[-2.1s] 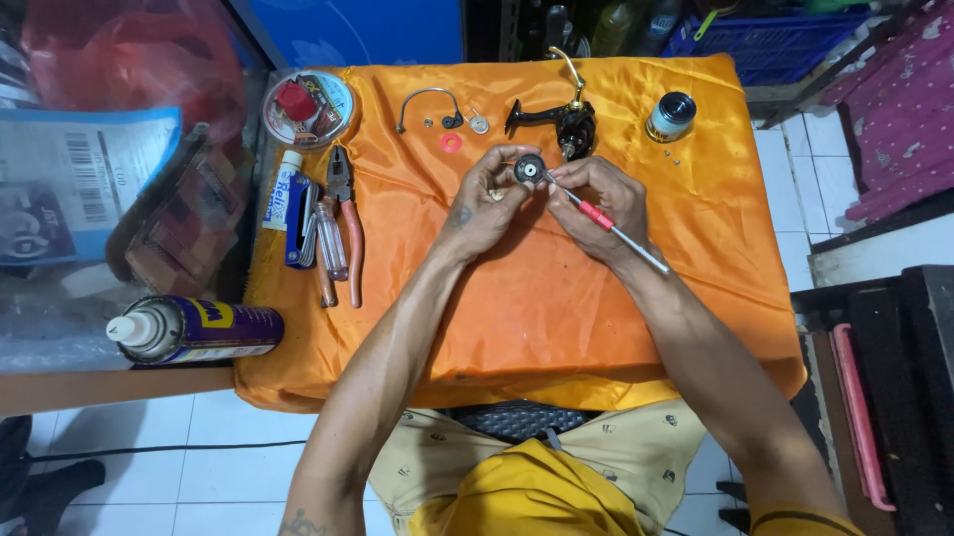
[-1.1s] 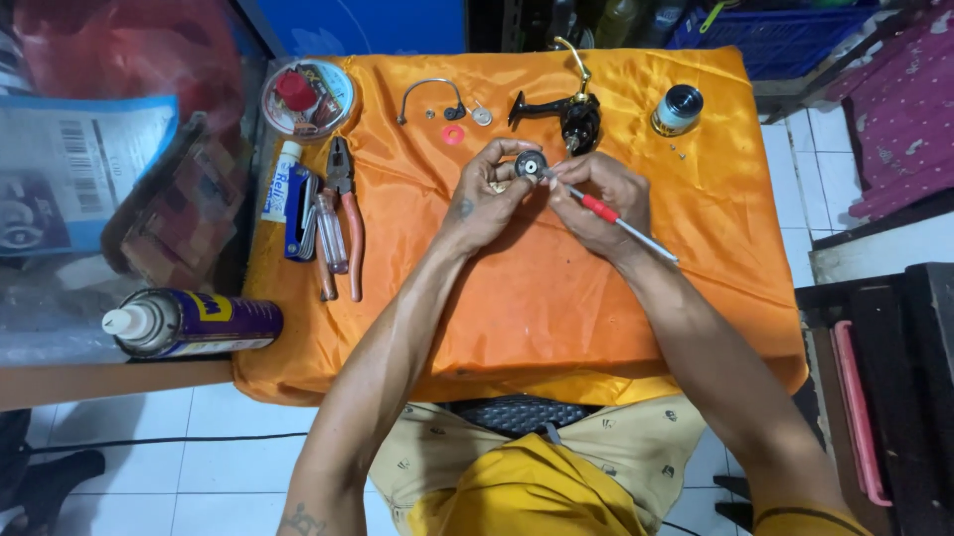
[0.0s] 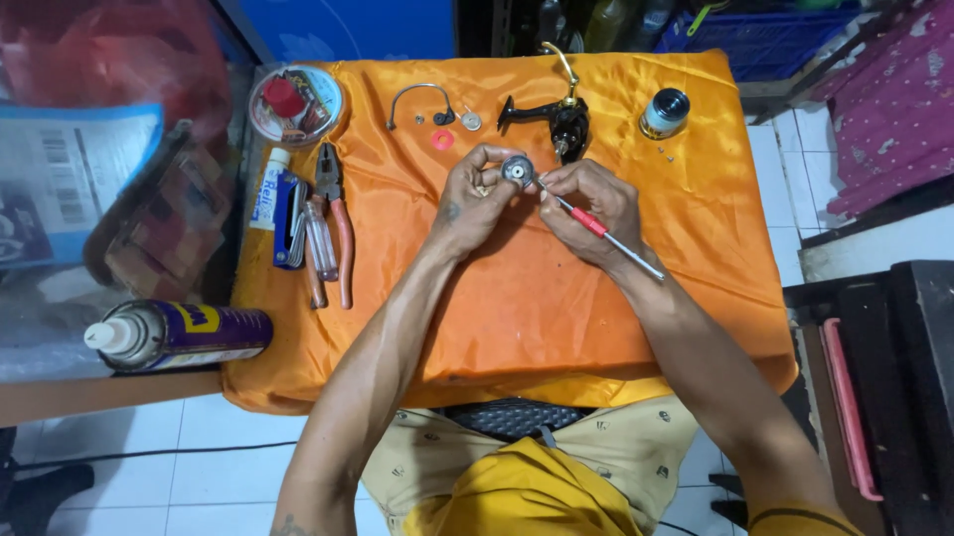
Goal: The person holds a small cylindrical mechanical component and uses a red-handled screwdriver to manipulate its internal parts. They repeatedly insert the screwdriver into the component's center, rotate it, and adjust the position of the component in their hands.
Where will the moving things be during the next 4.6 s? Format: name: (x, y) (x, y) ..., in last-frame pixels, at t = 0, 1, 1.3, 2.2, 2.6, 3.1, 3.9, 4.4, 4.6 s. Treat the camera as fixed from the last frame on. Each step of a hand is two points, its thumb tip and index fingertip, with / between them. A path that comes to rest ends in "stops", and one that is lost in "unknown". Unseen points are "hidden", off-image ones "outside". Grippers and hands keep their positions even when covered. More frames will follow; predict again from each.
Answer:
left hand: (520, 183)/(521, 153) (521, 185)/(521, 154) (521, 184)/(523, 154) (523, 186)/(528, 151) (519, 184)/(524, 150) (521, 186)/(526, 151) (521, 183)/(530, 146) stops

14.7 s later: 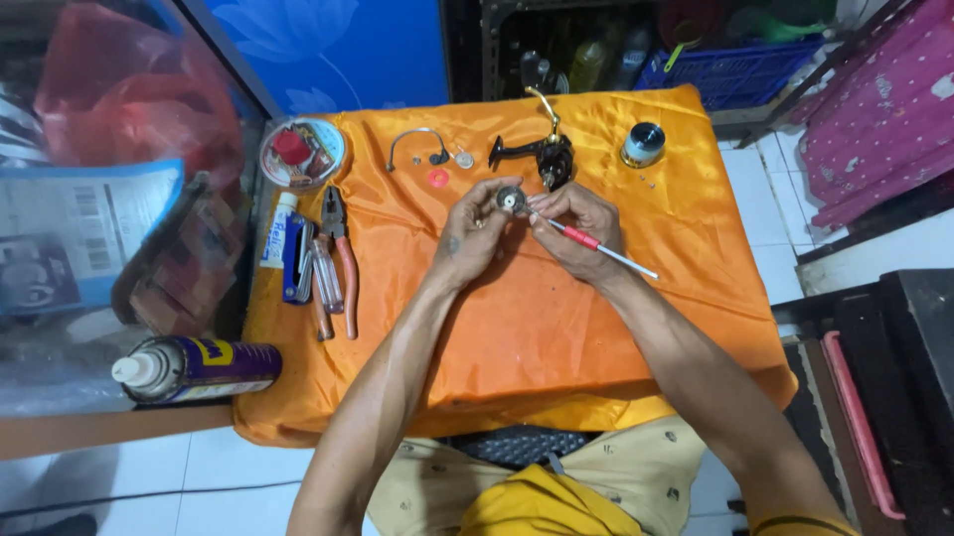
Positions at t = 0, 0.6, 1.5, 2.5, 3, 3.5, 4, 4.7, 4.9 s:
left hand: (509, 212)/(517, 180) (515, 219)/(526, 187) (515, 218)/(525, 187) (518, 220)/(528, 191) (521, 220)/(531, 191) (520, 219)/(531, 190) (519, 220)/(530, 188) (513, 207)/(524, 192) (506, 211)/(514, 206)

